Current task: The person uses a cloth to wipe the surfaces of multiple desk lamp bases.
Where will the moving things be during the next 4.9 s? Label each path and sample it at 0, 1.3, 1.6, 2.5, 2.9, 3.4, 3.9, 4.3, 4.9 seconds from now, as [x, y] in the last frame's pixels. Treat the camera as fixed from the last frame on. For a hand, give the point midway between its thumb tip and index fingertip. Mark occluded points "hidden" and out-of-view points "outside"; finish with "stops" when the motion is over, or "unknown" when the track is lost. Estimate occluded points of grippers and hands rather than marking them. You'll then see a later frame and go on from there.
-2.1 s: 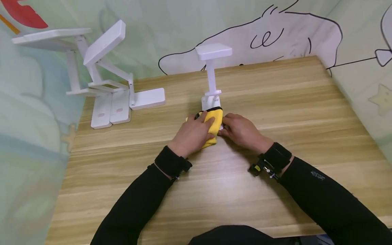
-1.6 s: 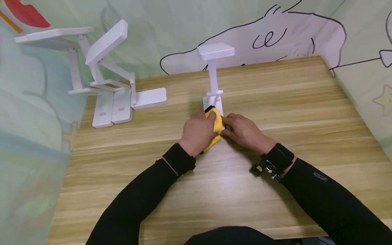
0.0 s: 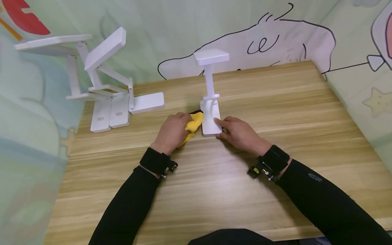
yellow cloth with black trim: [194, 123] [196, 138] [196, 138] [195, 139] [195, 139] [195, 139] [196, 139] [194, 136] [206, 128]
white folding desk lamp: [210, 91] [217, 91] [219, 89] [251, 72] [261, 67] [267, 62] [270, 60] stops
left hand: [195, 126] [205, 145] stops
right hand: [220, 127] [217, 126] [220, 125] [245, 110] [253, 104] [258, 99] [260, 97] [259, 95] [223, 108]

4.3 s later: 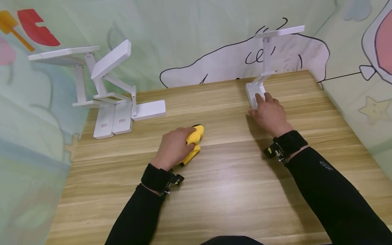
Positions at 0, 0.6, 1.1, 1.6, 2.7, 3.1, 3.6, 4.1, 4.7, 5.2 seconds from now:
yellow cloth with black trim: [194, 141] [206, 134] [206, 130] [204, 123] [213, 123] [216, 122] [218, 125] [217, 130] stops
left hand: [200, 137] [208, 125] [205, 116] [208, 123] [203, 119] [187, 113] [172, 108] [169, 106] [171, 108] [173, 110]
right hand: [257, 102] [222, 114] [208, 128] [218, 125] [219, 121] [224, 120] [226, 124] stops

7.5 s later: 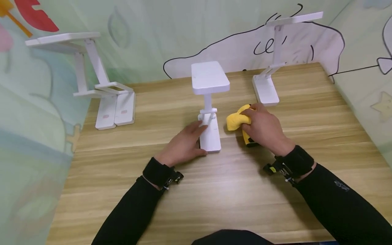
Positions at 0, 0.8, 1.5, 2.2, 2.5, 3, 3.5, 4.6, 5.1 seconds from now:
yellow cloth with black trim: [239, 120] [221, 122] [229, 122] [214, 122] [214, 123] [223, 105] [223, 119] [220, 124] [218, 124]
right hand: [246, 120] [227, 120] [231, 124] [221, 123] [220, 125] [227, 105] [220, 111] [225, 126] [224, 126]

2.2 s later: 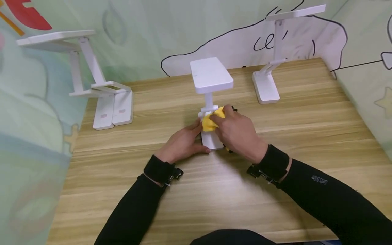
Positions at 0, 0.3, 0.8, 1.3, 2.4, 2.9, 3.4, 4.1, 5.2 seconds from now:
yellow cloth with black trim: [213, 120] [213, 122] [222, 103] [223, 118] [219, 122] [217, 123] [226, 135] [230, 115] [224, 109]
right hand: [220, 122] [219, 123] [226, 103] [219, 109] [225, 125] [223, 125] [233, 138] [235, 120] [230, 113]

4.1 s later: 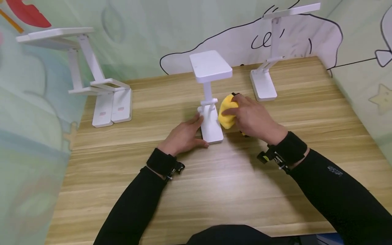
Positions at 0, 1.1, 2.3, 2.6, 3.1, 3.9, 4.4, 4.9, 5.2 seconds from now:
yellow cloth with black trim: [228, 112] [223, 107] [212, 144] [222, 143] [220, 128] [224, 108] [218, 111] [229, 104] [224, 102]
right hand: [233, 117] [228, 111] [217, 146] [230, 144] [225, 128] [227, 109] [224, 111] [235, 105] [229, 108]

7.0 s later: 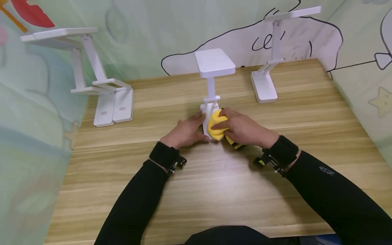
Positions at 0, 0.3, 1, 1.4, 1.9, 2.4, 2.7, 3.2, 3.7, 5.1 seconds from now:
yellow cloth with black trim: [217, 126] [227, 115] [227, 97] [218, 96] [222, 110] [228, 127] [234, 139] [241, 142] [215, 131] [195, 95]
right hand: [224, 129] [232, 120] [232, 98] [224, 102] [227, 107] [231, 122] [236, 134] [238, 135] [224, 119] [221, 128]

